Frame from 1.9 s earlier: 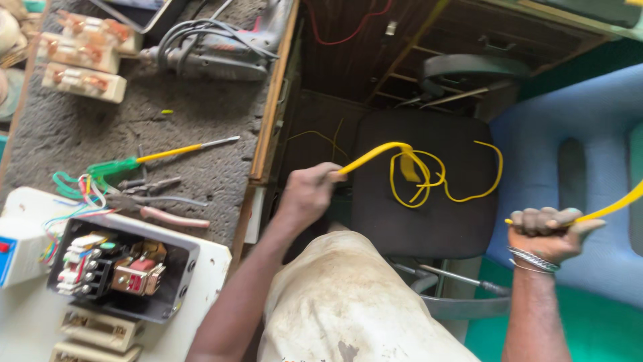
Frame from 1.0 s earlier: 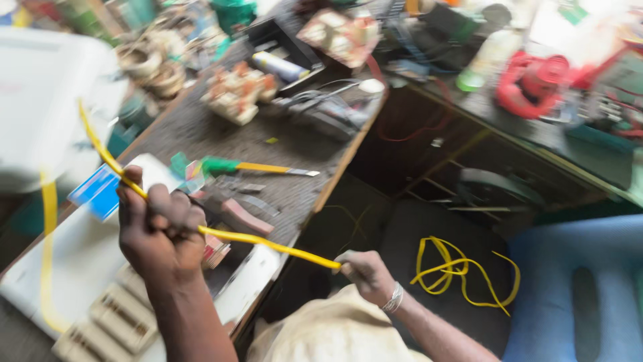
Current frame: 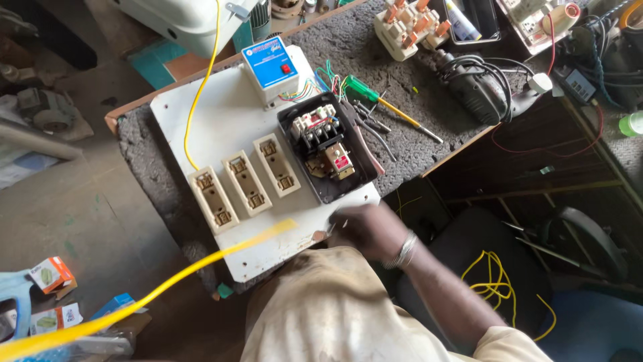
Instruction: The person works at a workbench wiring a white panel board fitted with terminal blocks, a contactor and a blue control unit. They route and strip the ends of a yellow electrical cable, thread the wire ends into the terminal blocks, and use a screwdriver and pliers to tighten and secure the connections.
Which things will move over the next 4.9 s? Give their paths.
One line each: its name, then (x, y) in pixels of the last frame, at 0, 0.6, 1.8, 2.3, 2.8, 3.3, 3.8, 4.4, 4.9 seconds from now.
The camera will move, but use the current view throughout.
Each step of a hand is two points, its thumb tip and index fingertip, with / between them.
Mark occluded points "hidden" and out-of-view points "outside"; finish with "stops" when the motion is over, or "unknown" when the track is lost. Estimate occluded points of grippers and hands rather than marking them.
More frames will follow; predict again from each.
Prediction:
short yellow wire: (151, 297) (195, 201) (234, 219) (233, 226) (223, 235) (173, 262) (211, 243) (114, 305) (183, 214)
pink-handled pliers: (368, 139) (360, 136) (310, 146) (304, 149) (315, 151) (292, 149) (299, 165) (274, 163) (278, 153)
left hand: (9, 255)/(0, 248) (202, 193)/(194, 180) (283, 139)/(275, 136) (280, 147)/(274, 139) (297, 177)/(296, 164) (262, 172)/(266, 159) (287, 196)/(280, 198) (246, 183)/(246, 180) (283, 185)/(258, 167)
right hand: (350, 230)/(343, 218) (376, 165)/(359, 134) (347, 186)/(303, 153) (338, 181)/(312, 167) (309, 163)/(299, 135) (329, 181)/(292, 167) (298, 164)/(283, 144) (306, 174)/(279, 166) (286, 150)/(276, 136)

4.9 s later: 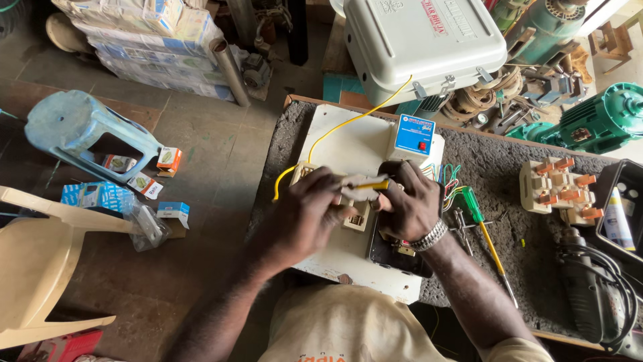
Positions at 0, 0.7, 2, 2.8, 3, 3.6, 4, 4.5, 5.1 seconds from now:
short yellow wire: (286, 175) (358, 185) (258, 173) (323, 179) (292, 173) (262, 184) (349, 187) (379, 179) (381, 257)
pink-handled pliers: (370, 193) (429, 191) (369, 189) (377, 199) (372, 200) (369, 201) (377, 192) (419, 174) (432, 279)
left hand: (357, 212)/(352, 186) (379, 177)/(366, 181) (335, 182)/(342, 166) (356, 211)/(355, 202) (354, 198)/(350, 190) (346, 204)/(351, 191) (382, 205)/(354, 187) (419, 201)/(372, 192) (376, 278)/(360, 251)
right hand: (377, 197)/(378, 182) (386, 216)/(389, 203) (365, 231)/(356, 194) (366, 204)/(370, 183) (359, 226)/(357, 198) (360, 212)/(358, 188) (372, 200)/(373, 179) (399, 225)/(403, 196) (479, 282)/(450, 240)

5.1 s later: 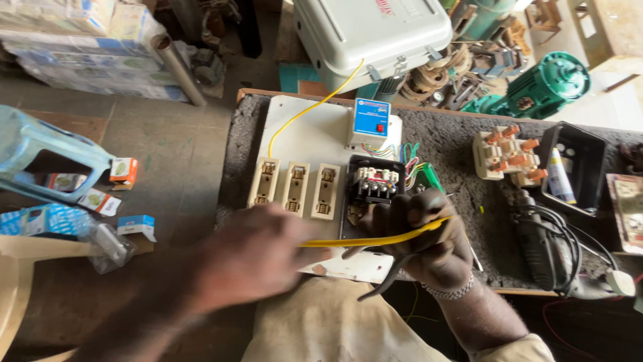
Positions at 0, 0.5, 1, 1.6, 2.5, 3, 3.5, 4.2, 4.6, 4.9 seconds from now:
short yellow wire: (347, 242) (316, 306) (47, 283) (198, 167) (233, 161) (230, 166) (227, 158) (234, 152) (237, 145) (232, 150)
pink-handled pliers: (397, 256) (389, 328) (433, 252) (463, 202) (341, 229) (343, 218) (337, 224) (342, 214) (351, 202) (343, 216)
left hand: (343, 264)/(325, 239) outside outside (176, 90)/(202, 101) (238, 77)/(263, 85) (226, 76)/(252, 87) (228, 79)/(249, 88) (234, 70)/(252, 76) (230, 69)/(248, 75) (232, 76)/(245, 82)
right hand: (439, 253)/(411, 216) (408, 348)/(394, 319) (503, 287)/(488, 271) (447, 221)/(447, 205) (381, 263)/(359, 252) (368, 266)/(351, 247) (367, 264)/(356, 250) (382, 247)/(361, 239) (372, 246)/(356, 229) (383, 245)/(347, 240)

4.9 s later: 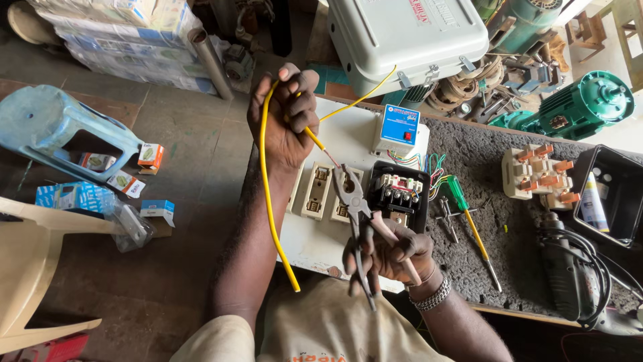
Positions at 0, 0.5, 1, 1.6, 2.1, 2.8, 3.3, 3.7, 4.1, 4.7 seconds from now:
short yellow wire: (262, 146) (263, 151) (268, 145) (261, 148) (267, 142) (260, 146) (244, 144) (247, 151) (242, 143) (235, 153)
pink-handled pliers: (365, 221) (364, 225) (365, 209) (368, 229) (371, 210) (370, 230) (369, 231) (361, 230) (358, 206) (364, 235)
left hand: (269, 74)/(281, 81) (270, 76)/(282, 84) (271, 69)/(284, 80) (264, 82)/(273, 90) (273, 68)/(283, 80) (264, 77)/(273, 86) (247, 73)/(257, 80) (245, 82)/(254, 89) (240, 72)/(250, 83) (225, 88)/(233, 94)
right hand: (402, 254)/(367, 246) (404, 255)/(385, 250) (382, 261)/(368, 235) (399, 261)/(371, 255) (380, 258)/(369, 237) (395, 257)/(371, 253) (386, 257)/(352, 244) (391, 259)/(369, 254) (370, 253)/(362, 230) (383, 271)/(370, 265)

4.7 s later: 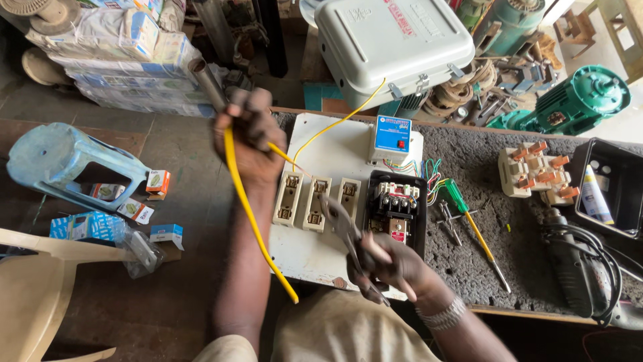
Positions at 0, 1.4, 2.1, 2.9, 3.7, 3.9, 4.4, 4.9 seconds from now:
short yellow wire: (234, 173) (321, 237) (313, 178) (291, 211) (235, 231) (233, 234) (288, 250) (252, 239)
pink-handled pliers: (356, 241) (473, 247) stops
left hand: (221, 113)/(229, 118) (325, 237)/(316, 242) (336, 187)/(357, 176) (323, 206)/(326, 195) (335, 202)/(342, 193) (336, 202)/(342, 192) (356, 196)/(356, 187) (359, 199)/(360, 193)
right hand: (386, 278)/(372, 273) (399, 209)/(392, 197) (371, 160)/(386, 146) (367, 191)/(365, 180) (366, 197)/(361, 192) (365, 197)/(366, 192) (371, 178)/(379, 186) (393, 190)/(374, 185)

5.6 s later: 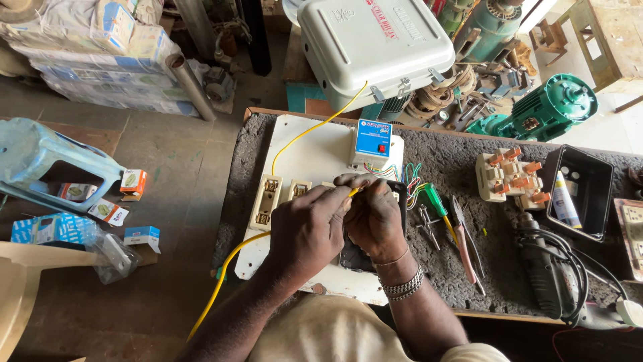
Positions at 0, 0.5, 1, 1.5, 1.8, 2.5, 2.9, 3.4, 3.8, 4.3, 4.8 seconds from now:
short yellow wire: (241, 244) (253, 235) (307, 105) (377, 110) (373, 116) (387, 124) (385, 124) (347, 136) (348, 128) (339, 133) (336, 149)
green and yellow screwdriver: (449, 226) (449, 226) (449, 226) (449, 226) (449, 226) (449, 226) (449, 226) (449, 226) (449, 226) (439, 207) hidden
left hand: (347, 202)/(348, 189) (341, 183)/(340, 182) (271, 97)/(265, 96) (320, 166)/(320, 165) (319, 175)/(320, 173) (325, 188)/(318, 181) (327, 190)/(319, 188) (325, 190)/(319, 186) (316, 188)/(316, 182) (312, 192)/(308, 187) (322, 197)/(313, 194)
right hand: (376, 184)/(358, 187) (359, 167)/(341, 167) (397, 144)/(393, 143) (348, 110)/(349, 118) (338, 118)/(339, 119) (374, 129)/(372, 132) (369, 133)/(367, 136) (345, 145)/(346, 135) (482, 199)/(480, 193) (439, 210)/(447, 207) (471, 221)/(485, 217)

